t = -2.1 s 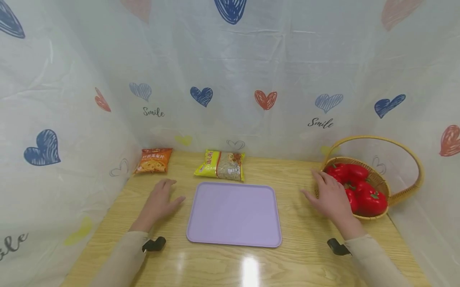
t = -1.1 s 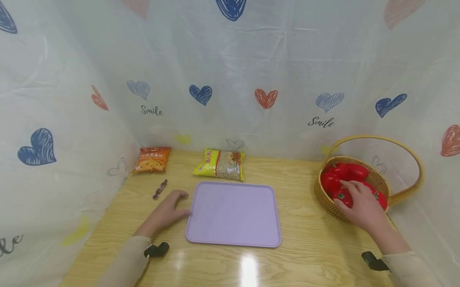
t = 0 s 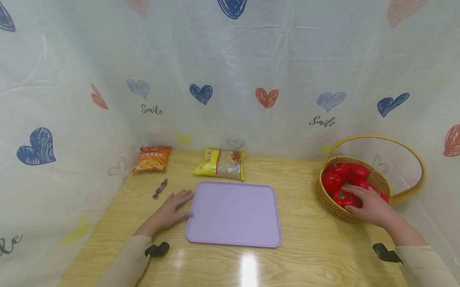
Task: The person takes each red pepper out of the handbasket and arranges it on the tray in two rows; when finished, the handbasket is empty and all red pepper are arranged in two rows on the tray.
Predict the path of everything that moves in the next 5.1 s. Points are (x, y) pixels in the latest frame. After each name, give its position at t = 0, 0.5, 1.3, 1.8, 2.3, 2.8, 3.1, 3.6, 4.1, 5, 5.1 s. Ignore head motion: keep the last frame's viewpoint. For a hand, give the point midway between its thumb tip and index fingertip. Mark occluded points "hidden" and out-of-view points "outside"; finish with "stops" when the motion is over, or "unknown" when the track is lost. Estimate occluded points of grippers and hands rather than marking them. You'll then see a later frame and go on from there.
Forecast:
red bell pepper: (345, 200) (345, 200) (343, 194) (342, 190) (340, 187) (331, 185) (323, 184) (307, 185) (291, 186) (263, 187) (260, 187)
right hand: (344, 201) (343, 203) (343, 196) (343, 192) (342, 187) (333, 184) (325, 184) (308, 185) (292, 187) (262, 187) (259, 187)

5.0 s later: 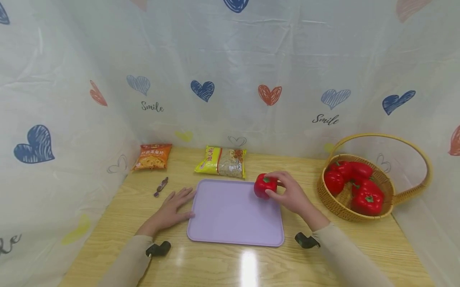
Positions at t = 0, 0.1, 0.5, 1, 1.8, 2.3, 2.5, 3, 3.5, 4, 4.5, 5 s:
red bell pepper: (266, 186) (263, 186) (249, 186) (234, 187) (215, 183) (210, 184) stops
right hand: (264, 186) (261, 186) (246, 186) (231, 187) (210, 183) (204, 183) (203, 183) (203, 183) (203, 182) (205, 182) (213, 181) (224, 181)

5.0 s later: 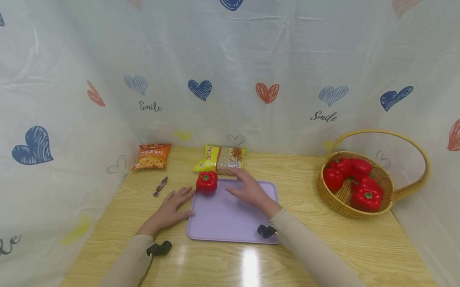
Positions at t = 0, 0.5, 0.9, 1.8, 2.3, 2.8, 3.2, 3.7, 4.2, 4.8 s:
right hand: (223, 179) (234, 181) (244, 184) (266, 188) (283, 188) (305, 188) (325, 188) (345, 189) (361, 189) (366, 195)

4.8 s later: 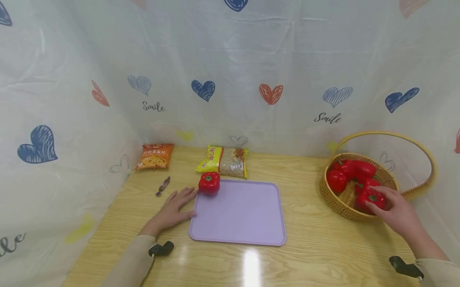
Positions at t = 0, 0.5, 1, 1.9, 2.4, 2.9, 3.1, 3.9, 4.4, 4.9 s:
red bell pepper: (372, 201) (371, 201) (372, 201) (371, 200) (367, 198) (364, 196) (363, 195) (348, 193) (331, 194) (318, 195)
right hand: (370, 197) (369, 200) (369, 200) (369, 199) (367, 196) (366, 193) (365, 192) (348, 191) (330, 194) (316, 196)

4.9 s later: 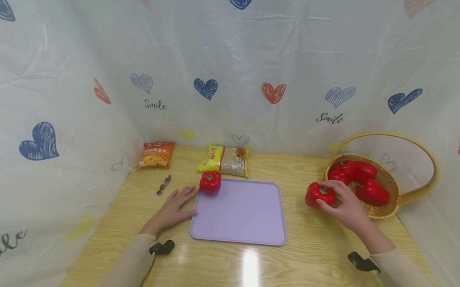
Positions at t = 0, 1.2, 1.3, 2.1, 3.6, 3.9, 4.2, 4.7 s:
red bell pepper: (320, 195) (290, 193) (288, 193) (267, 190) (238, 184) stops
right hand: (318, 196) (287, 192) (285, 191) (263, 188) (232, 182) stops

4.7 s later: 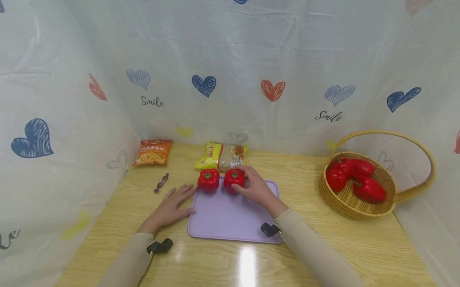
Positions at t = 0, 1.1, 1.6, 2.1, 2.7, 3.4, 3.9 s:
right hand: (230, 177) (232, 180) (240, 181) (253, 181) (274, 182) (297, 184) (313, 185)

